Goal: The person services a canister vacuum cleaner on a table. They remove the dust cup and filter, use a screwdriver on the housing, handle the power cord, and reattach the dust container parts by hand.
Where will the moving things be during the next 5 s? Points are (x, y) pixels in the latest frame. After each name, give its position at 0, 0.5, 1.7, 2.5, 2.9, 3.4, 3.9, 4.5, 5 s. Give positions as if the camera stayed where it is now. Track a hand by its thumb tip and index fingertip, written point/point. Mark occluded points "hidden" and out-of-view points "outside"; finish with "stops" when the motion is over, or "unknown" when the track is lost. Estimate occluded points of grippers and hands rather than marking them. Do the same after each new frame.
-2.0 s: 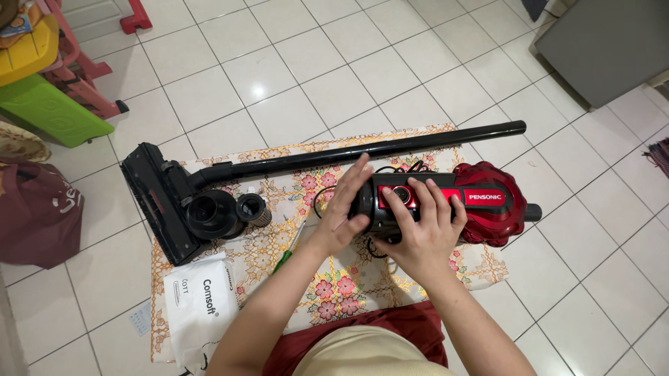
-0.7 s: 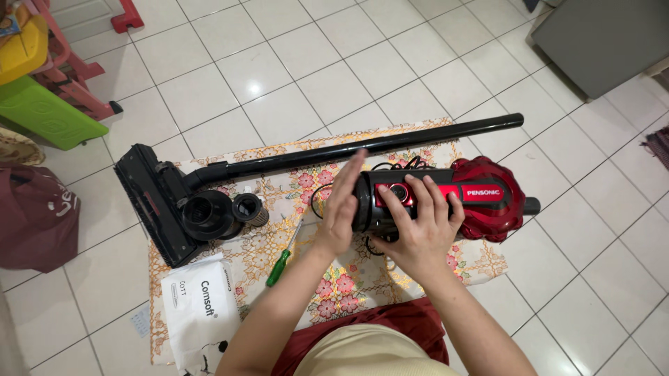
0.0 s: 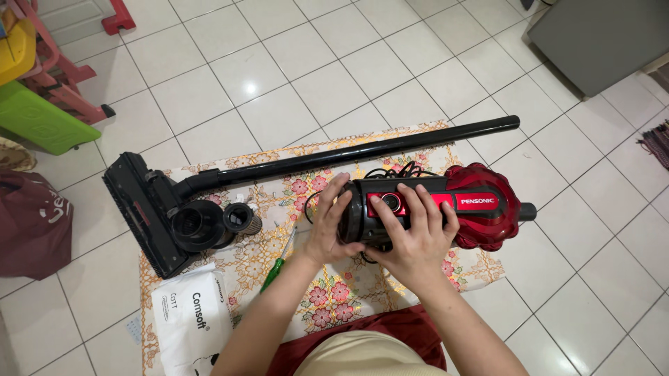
round dark filter cap: (345, 212) (342, 210) (341, 209) (349, 208) (346, 207) (349, 203) (349, 204) (327, 202) (341, 200)
left hand: (366, 245)/(351, 189) (363, 243)/(354, 178) (358, 247)/(353, 171) (353, 199)/(354, 171) (350, 228)/(351, 176) (365, 182)/(353, 158) (349, 203)/(356, 176) (326, 197)/(328, 171) (353, 202)/(341, 177)

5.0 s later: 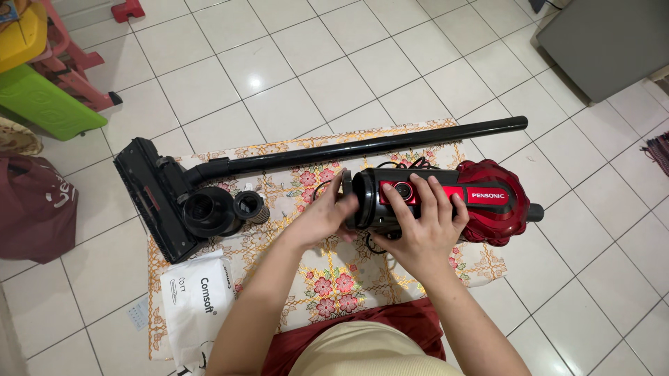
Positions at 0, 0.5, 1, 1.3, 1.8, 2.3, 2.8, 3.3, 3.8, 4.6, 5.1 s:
round dark filter cap: (346, 194) (349, 196) (351, 194) (352, 194) (357, 196) (358, 193) (360, 191) (356, 190) (356, 193) stops
left hand: (358, 196)/(347, 171) (375, 237)/(354, 166) (370, 236)/(363, 163) (368, 237)/(360, 167) (357, 205)/(357, 171) (364, 199)/(357, 167) (370, 196)/(365, 162) (356, 182)/(353, 161) (364, 197)/(357, 162) (366, 198)/(364, 170) (369, 201)/(359, 171)

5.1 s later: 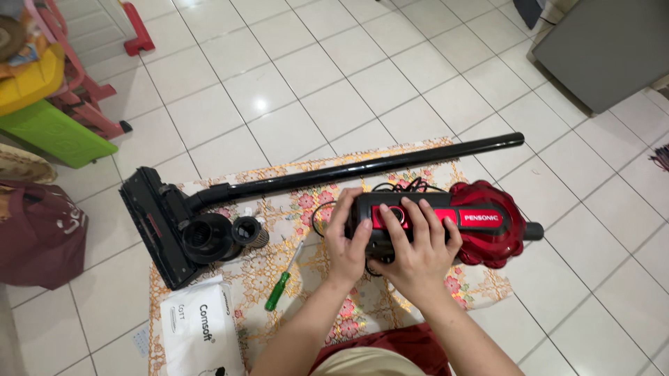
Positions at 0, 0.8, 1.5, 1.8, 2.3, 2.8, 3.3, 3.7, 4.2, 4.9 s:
red and black Pensonic vacuum body: (444, 226) (438, 220) (439, 214) (444, 211) (445, 213) (440, 215) (436, 216) stops
small metal screw: hidden hidden hidden hidden hidden hidden hidden (368, 277) (374, 273) (394, 271)
left hand: (368, 222)/(358, 192) (362, 212)/(353, 183) (354, 194)/(341, 163) (290, 209)/(286, 195) (299, 216)/(300, 202) (299, 210)/(299, 208) (329, 246)/(329, 238) (365, 279)/(363, 268) (372, 276)/(367, 267) (359, 238)/(345, 205)
right hand: (375, 249)/(384, 208) (372, 247)/(380, 203) (371, 230)/(384, 187) (374, 228)/(392, 189) (375, 229)/(392, 189) (370, 233)/(385, 191) (372, 279)/(383, 253) (367, 284)/(367, 264) (373, 278)/(376, 270) (394, 274)/(397, 267)

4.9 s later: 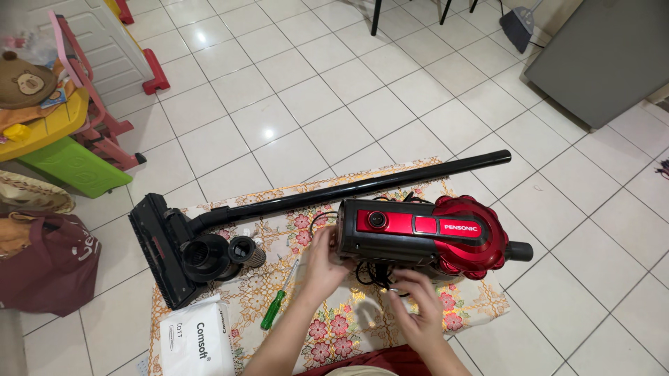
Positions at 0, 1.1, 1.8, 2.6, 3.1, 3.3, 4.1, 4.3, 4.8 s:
red and black Pensonic vacuum body: (424, 234) (430, 251) (399, 232) (396, 225) stops
small metal screw: (393, 290) hidden hidden (370, 265) (417, 241) (405, 236) (397, 238) (394, 236) hidden
left hand: (357, 257)/(342, 225) (411, 272)/(404, 254) (396, 246)/(395, 265) (366, 290)/(360, 276) (363, 290)/(356, 272) (352, 271)/(351, 261) (394, 239)/(399, 231) (392, 239)/(389, 232) (387, 241)/(388, 237)
right hand: (393, 294)/(396, 287) (512, 262)/(513, 259) (449, 213)/(450, 212) (374, 270)/(375, 265) (420, 244)/(421, 238) (408, 242)/(409, 237) (399, 242)/(401, 236) (397, 241)/(399, 235) (405, 233)/(403, 223)

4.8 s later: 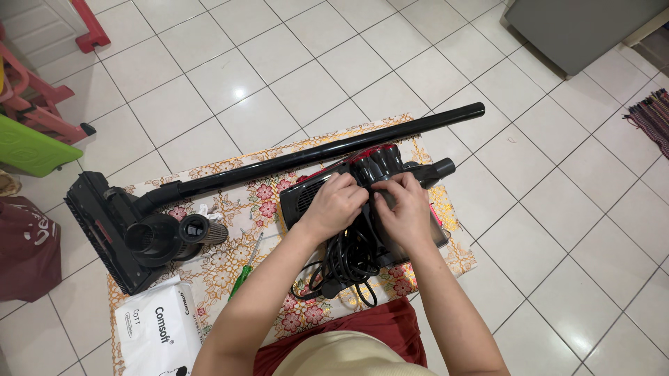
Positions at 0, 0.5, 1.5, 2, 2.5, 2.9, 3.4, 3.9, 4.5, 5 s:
green-handled screwdriver: (246, 272) (246, 272) (246, 272) (248, 272) (251, 272) (247, 265) (321, 209) (356, 174) (369, 177) hidden
left hand: (359, 205)/(360, 201) (361, 209)/(366, 201) (371, 188)/(361, 185) (285, 234)/(281, 230) (250, 296)/(245, 272) (242, 283)/(236, 269) (303, 230)/(289, 214) (350, 214)/(338, 199) (366, 223)/(364, 205) (369, 212)/(372, 193)
right hand: (377, 196)/(375, 186) (375, 201)/(373, 191) (373, 198)/(375, 192) (368, 205)/(368, 202) (370, 201)/(371, 198) (369, 200)/(372, 199) (365, 214)/(367, 192) (362, 226)/(365, 203) (368, 237)/(366, 209) (366, 224)/(372, 207)

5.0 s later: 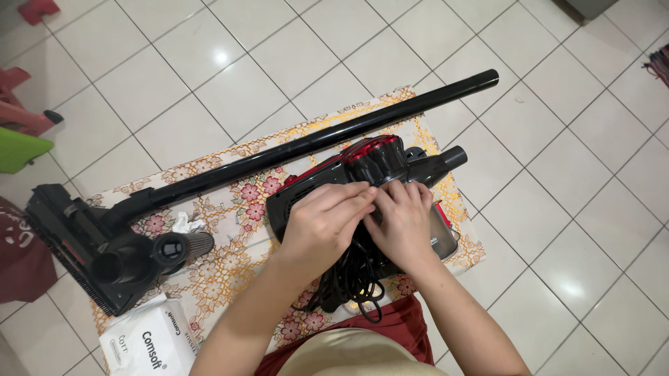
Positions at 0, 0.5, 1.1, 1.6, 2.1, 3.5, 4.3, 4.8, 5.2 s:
red and black Pensonic vacuum body: (358, 188) (362, 175) stops
left hand: (369, 209)/(372, 191) (364, 202)/(386, 179) (358, 201)/(377, 170) (361, 184)/(378, 169) (376, 170)/(366, 160) (378, 178)/(371, 167) (374, 180)/(370, 166) (378, 183)/(367, 163) (356, 191)/(368, 168)
right hand: (366, 213)/(372, 195) (368, 192)/(368, 177) (368, 186)/(370, 167) (366, 180)/(367, 162) (362, 172)/(373, 163) (369, 176)/(372, 163) (368, 176)/(369, 162) (369, 178)/(369, 163) (363, 190)/(357, 169)

